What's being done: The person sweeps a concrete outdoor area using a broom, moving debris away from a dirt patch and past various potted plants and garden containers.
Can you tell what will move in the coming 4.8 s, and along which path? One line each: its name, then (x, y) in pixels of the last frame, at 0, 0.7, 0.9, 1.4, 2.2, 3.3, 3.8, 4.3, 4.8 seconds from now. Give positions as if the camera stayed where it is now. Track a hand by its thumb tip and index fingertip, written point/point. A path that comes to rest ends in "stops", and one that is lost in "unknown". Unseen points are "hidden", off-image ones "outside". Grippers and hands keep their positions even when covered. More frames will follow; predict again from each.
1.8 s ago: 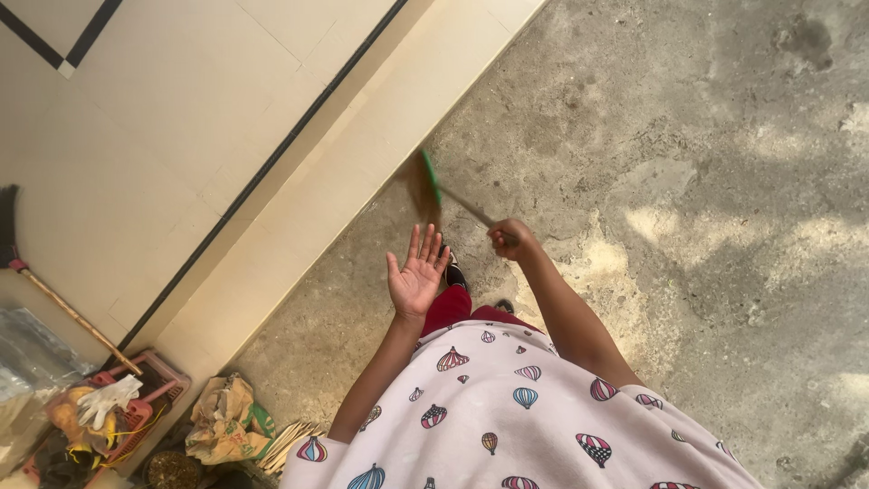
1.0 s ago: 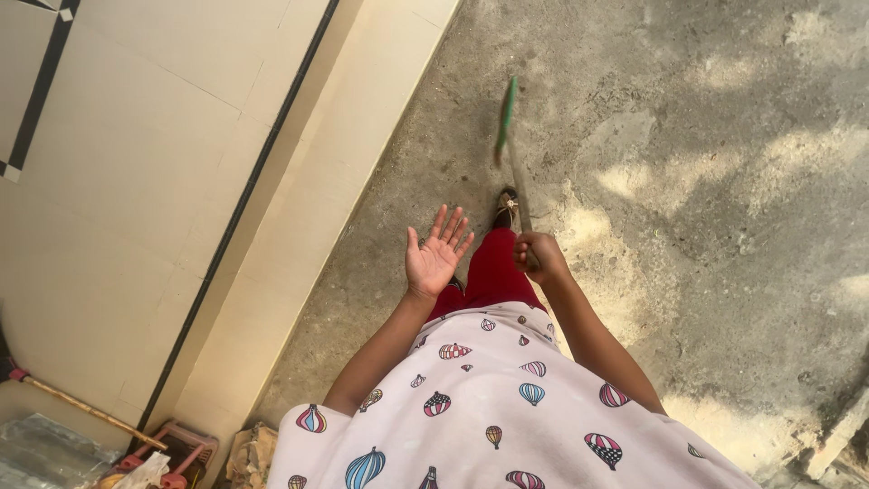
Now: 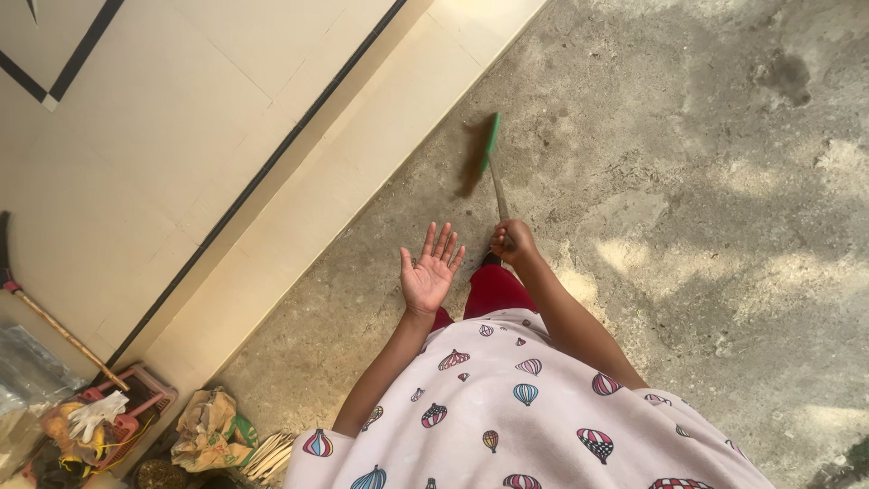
green broom with wooden handle: (494, 177) (490, 160) (533, 153) (635, 198) (393, 272) (474, 169) (619, 128) (559, 79) (447, 105)
left hand: (400, 245)/(434, 223) (450, 209)/(488, 189) (466, 207)/(505, 190) (485, 210)/(525, 194) (383, 303)/(408, 274) (418, 218)/(450, 195) (466, 156)/(506, 136) (470, 134)/(506, 106) (415, 138)/(442, 101)
right hand: (499, 226)/(499, 223) (513, 215)/(521, 219) (542, 213)/(542, 210) (574, 237)/(579, 241) (452, 301)/(460, 301) (518, 253)/(523, 255) (571, 176)/(574, 176) (563, 185)/(566, 188) (502, 170)/(506, 168)

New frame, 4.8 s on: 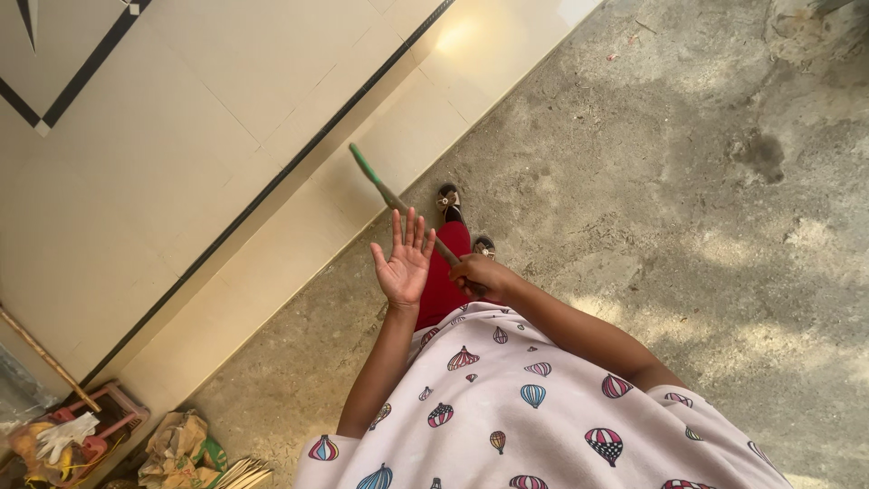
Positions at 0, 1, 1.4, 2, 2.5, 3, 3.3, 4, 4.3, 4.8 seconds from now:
green broom with wooden handle: (403, 209) (619, 139) (581, 74) (717, 165) (726, 53) (711, 51) (809, 119) outside outside outside
left hand: (370, 242)/(396, 211) (459, 96)/(503, 91) (482, 83)/(526, 85) (577, 62)/(624, 70) (643, 21)/(692, 28) outside/(736, 2) (708, 4)/(757, 12) outside outside outside
right hand: (451, 274)/(456, 273) (559, 180)/(559, 185) (546, 159)/(547, 160) (637, 175)/(639, 178) (670, 130)/(673, 135) (679, 108)/(684, 109) (719, 133)/(721, 136) (720, 35)/(720, 40) outside (798, 8)/(806, 6)

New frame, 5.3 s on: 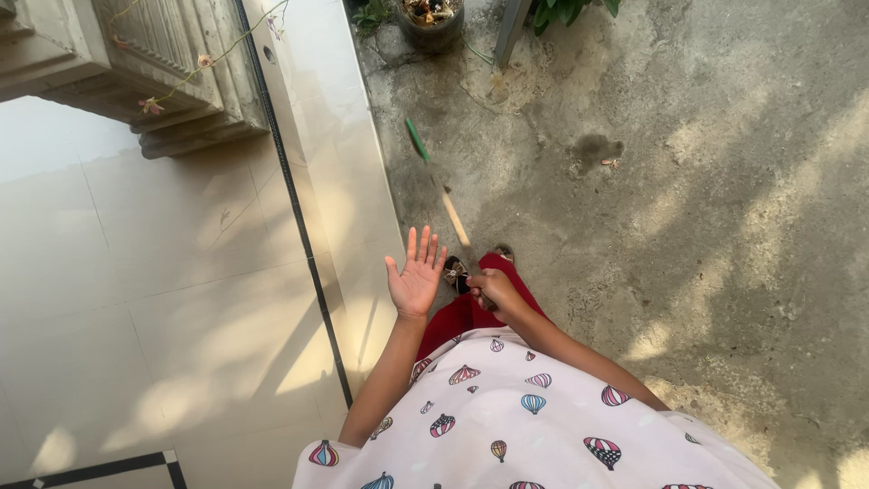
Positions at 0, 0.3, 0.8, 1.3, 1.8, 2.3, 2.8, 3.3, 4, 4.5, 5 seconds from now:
green broom with wooden handle: (445, 198) (435, 181) (563, 142) (446, 86) (518, 53) (502, 7) outside outside outside (477, 23) (484, 6)
left hand: (384, 255)/(413, 227) (389, 241)/(421, 216) (396, 194)/(429, 172) (392, 117)/(425, 92) (415, 67)/(450, 47) (420, 52)/(455, 32) outside outside outside outside outside
right hand: (470, 279)/(475, 282) (460, 224)/(456, 227) (510, 199)/(510, 204) (473, 155)/(478, 157) (497, 115)/(498, 117) (498, 87)/(500, 93) (489, 11)/(478, 18) (447, 21)/(442, 27) (440, 55)/(441, 69) (455, 99)/(454, 115) (477, 124)/(471, 134)

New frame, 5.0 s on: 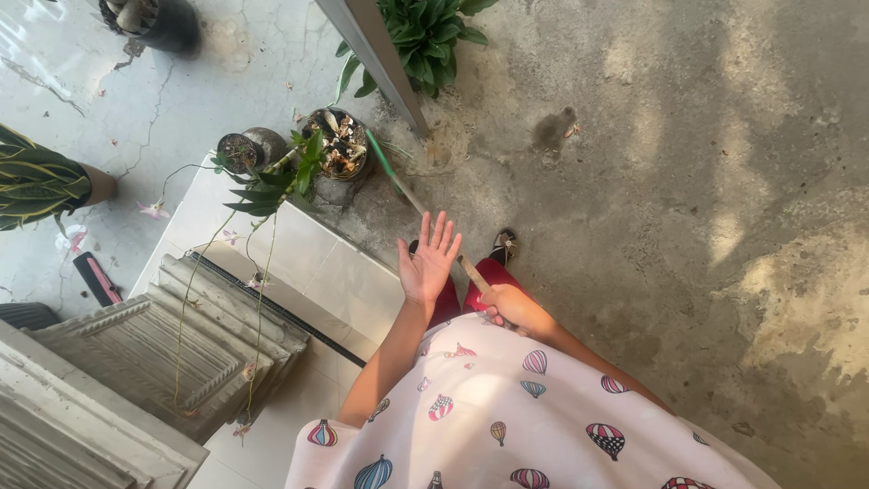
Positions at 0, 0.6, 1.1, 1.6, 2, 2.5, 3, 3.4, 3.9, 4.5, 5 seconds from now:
green broom with wooden handle: (417, 206) (535, 175) (494, 201) (613, 144) (674, 220) (654, 268) (635, 116) (668, 244) (622, 177) (712, 239) (715, 355)
left hand: (397, 237)/(427, 212) (464, 238)/(495, 216) (498, 216)/(530, 196) (553, 201)/(589, 194) (605, 178)/(636, 196) (621, 139)/(641, 166) (611, 130)/(632, 158) (630, 144)/(645, 175) (618, 132)/(636, 160) (663, 183)/(671, 213) (732, 215)/(739, 244)
right hand: (486, 299)/(487, 308) (541, 278)/(546, 283) (558, 254)/(561, 255) (601, 243)/(598, 254) (614, 290)/(610, 297) (607, 264)/(611, 273) (577, 194)/(579, 199) (573, 268)/(571, 275) (577, 203)/(582, 212) (632, 285)/(629, 286) (680, 336)/(681, 347)

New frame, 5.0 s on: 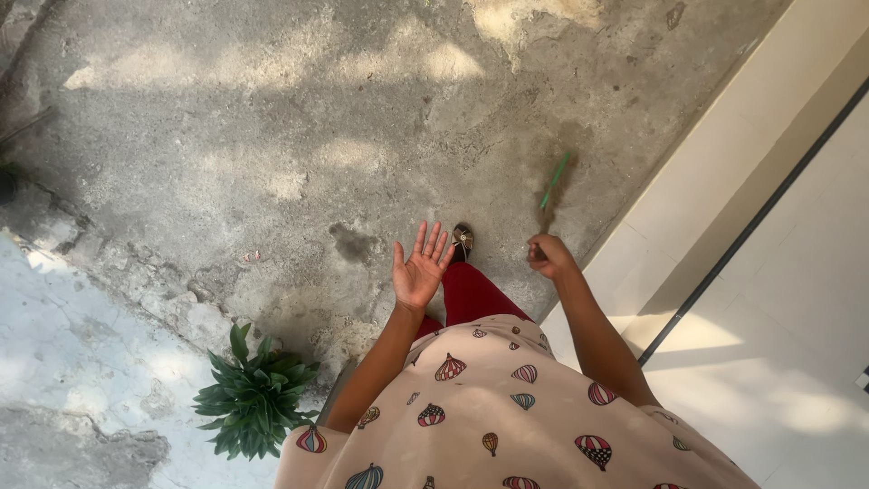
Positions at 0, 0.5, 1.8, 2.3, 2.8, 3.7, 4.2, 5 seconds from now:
green broom with wooden handle: (547, 208) (367, 178) (355, 91) (432, 40) (574, 34) outside outside outside
left hand: (395, 242)/(425, 223) (386, 222)/(411, 197) (371, 104)/(401, 83) (386, 77)/(419, 61) (409, 49)/(445, 39) outside outside outside
right hand: (526, 241)/(537, 244) (432, 215)/(440, 217) (422, 131)/(431, 132) (477, 122)/(485, 124) (545, 85)/(552, 86) outside outside outside

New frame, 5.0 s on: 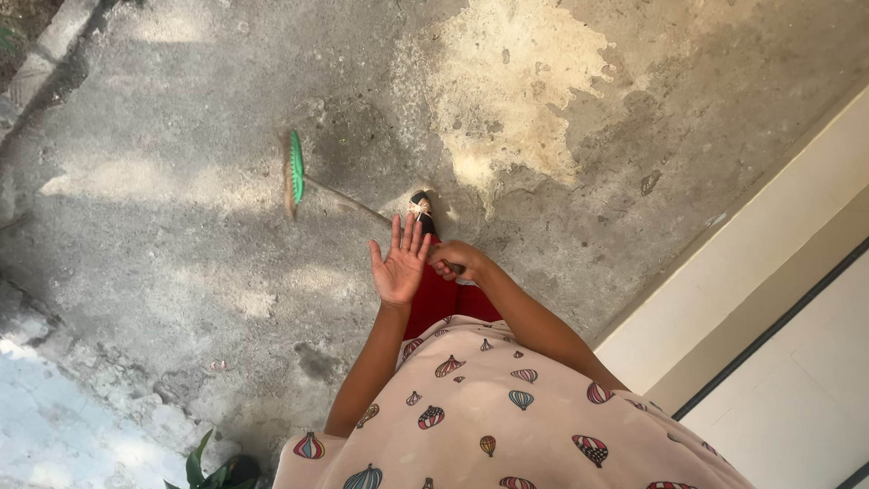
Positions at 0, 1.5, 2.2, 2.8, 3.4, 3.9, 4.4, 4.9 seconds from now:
green broom with wooden handle: (346, 201) (334, 102) (583, 14) (330, 42) outside outside outside outside
left hand: (369, 239)/(397, 216) (339, 126)/(371, 106) (409, 51)/(446, 34) (358, 54)/(379, 22) (374, 32)/(395, 1) (328, 12)/outside (235, 11)/outside outside
right hand: (427, 257)/(436, 257) (412, 171)/(421, 168) (559, 83)/(564, 86) (413, 73)/(420, 69) outside outside outside outside

